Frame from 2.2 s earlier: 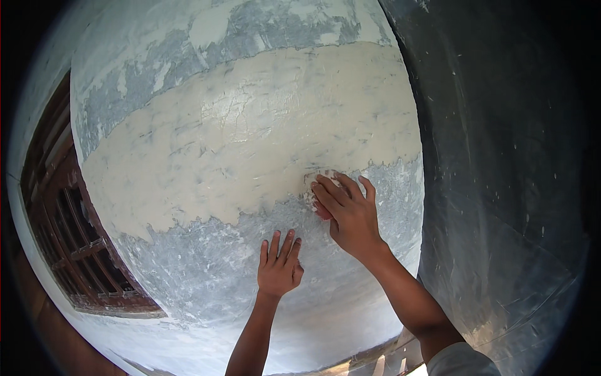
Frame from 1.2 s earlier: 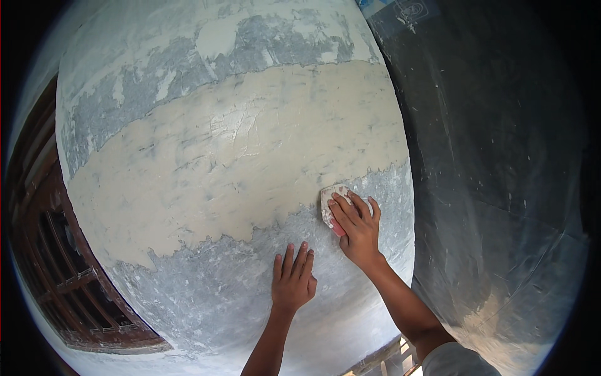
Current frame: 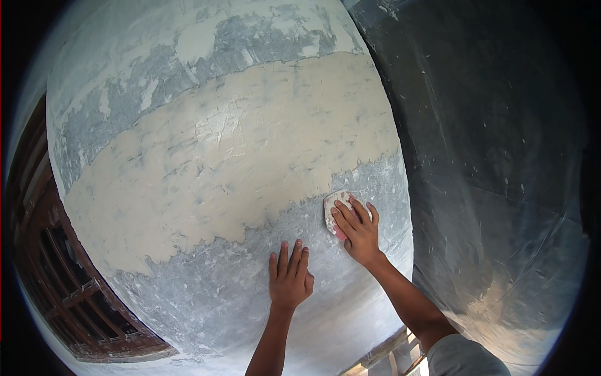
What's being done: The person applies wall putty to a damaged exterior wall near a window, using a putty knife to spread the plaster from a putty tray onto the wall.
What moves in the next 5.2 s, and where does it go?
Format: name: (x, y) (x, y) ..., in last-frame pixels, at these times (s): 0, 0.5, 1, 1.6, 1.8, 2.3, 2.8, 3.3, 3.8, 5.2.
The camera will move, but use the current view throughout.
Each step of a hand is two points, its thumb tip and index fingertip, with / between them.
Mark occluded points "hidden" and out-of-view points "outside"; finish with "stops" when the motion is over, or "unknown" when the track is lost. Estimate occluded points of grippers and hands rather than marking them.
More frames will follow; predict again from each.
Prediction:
pink putty-covered scraper: (339, 213) (343, 198) (343, 193) (320, 234) (347, 196) (350, 195) (357, 210) (344, 210) (310, 205) (291, 248)
right hand: (344, 223)/(332, 205) (347, 216)/(336, 196) (348, 214)/(338, 192) (327, 243)/(316, 224) (347, 215)/(340, 192) (355, 213)/(345, 190) (360, 222)/(350, 202) (347, 226)/(339, 205) (316, 229)/(304, 204) (298, 258)/(288, 237)

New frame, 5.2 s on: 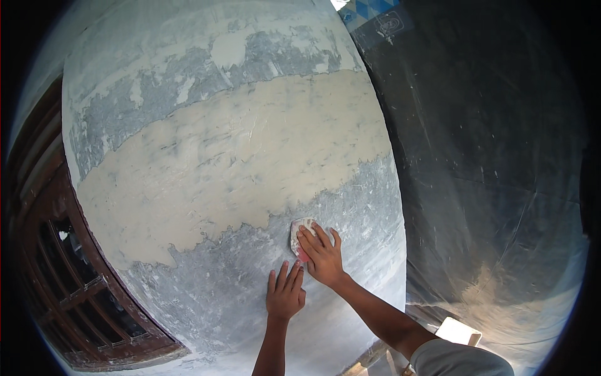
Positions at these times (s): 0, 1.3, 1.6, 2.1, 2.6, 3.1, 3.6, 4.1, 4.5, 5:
pink putty-covered scraper: (304, 238) (291, 227) (288, 247) (296, 273) (422, 311) (455, 361) (437, 353) (434, 357) (440, 368) outside
right hand: (310, 247)/(302, 227) (297, 240)/(286, 222) (296, 254)/(284, 237) (304, 284)/(291, 270) (421, 320)/(422, 312) (454, 362)/(453, 359) (435, 358)/(435, 350) (430, 366)/(431, 355) (435, 375)/(434, 365) outside

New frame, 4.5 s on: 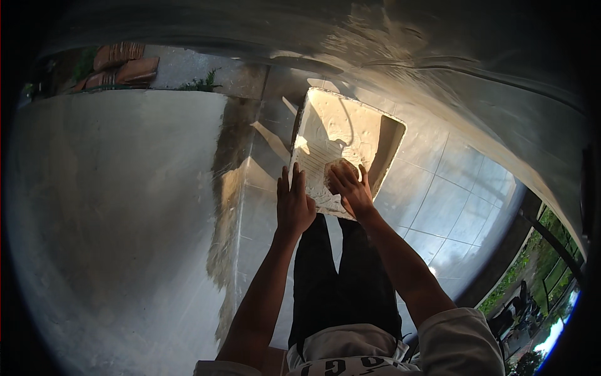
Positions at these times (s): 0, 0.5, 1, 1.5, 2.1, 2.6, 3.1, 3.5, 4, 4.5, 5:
pink putty-covered scraper: (340, 175) (349, 195) (337, 175) (56, 188) hidden hidden hidden hidden hidden hidden hidden
left hand: (303, 197)/(300, 172) (300, 205)/(296, 180) (268, 214)/(249, 187) (96, 278)/(59, 262) unknown
right hand: (337, 189)/(329, 173) (344, 202)/(342, 188) (347, 174)/(333, 161) (59, 197)/(54, 164) unknown

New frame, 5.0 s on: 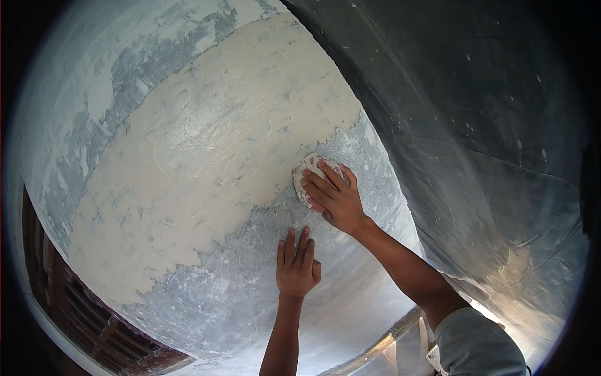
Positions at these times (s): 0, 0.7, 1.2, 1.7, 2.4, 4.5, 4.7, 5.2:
pink putty-covered scraper: (311, 180) (391, 269) (462, 354) (463, 350) (449, 362) (437, 287) (416, 262) (342, 170)
left hand: (311, 258)/(309, 244) (314, 262)/(311, 244) (436, 354)/(447, 339) (441, 363)/(453, 348) (437, 360)/(448, 345) (401, 306)/(403, 284) (382, 291)/(383, 267) (301, 233)/(303, 208)
right hand: (319, 201)/(307, 185) (393, 281)/(387, 269) (461, 361)/(462, 349) (457, 354)/(463, 345) (445, 362)/(453, 355) (443, 292)/(434, 281) (425, 267)/(414, 255) (346, 182)/(334, 162)

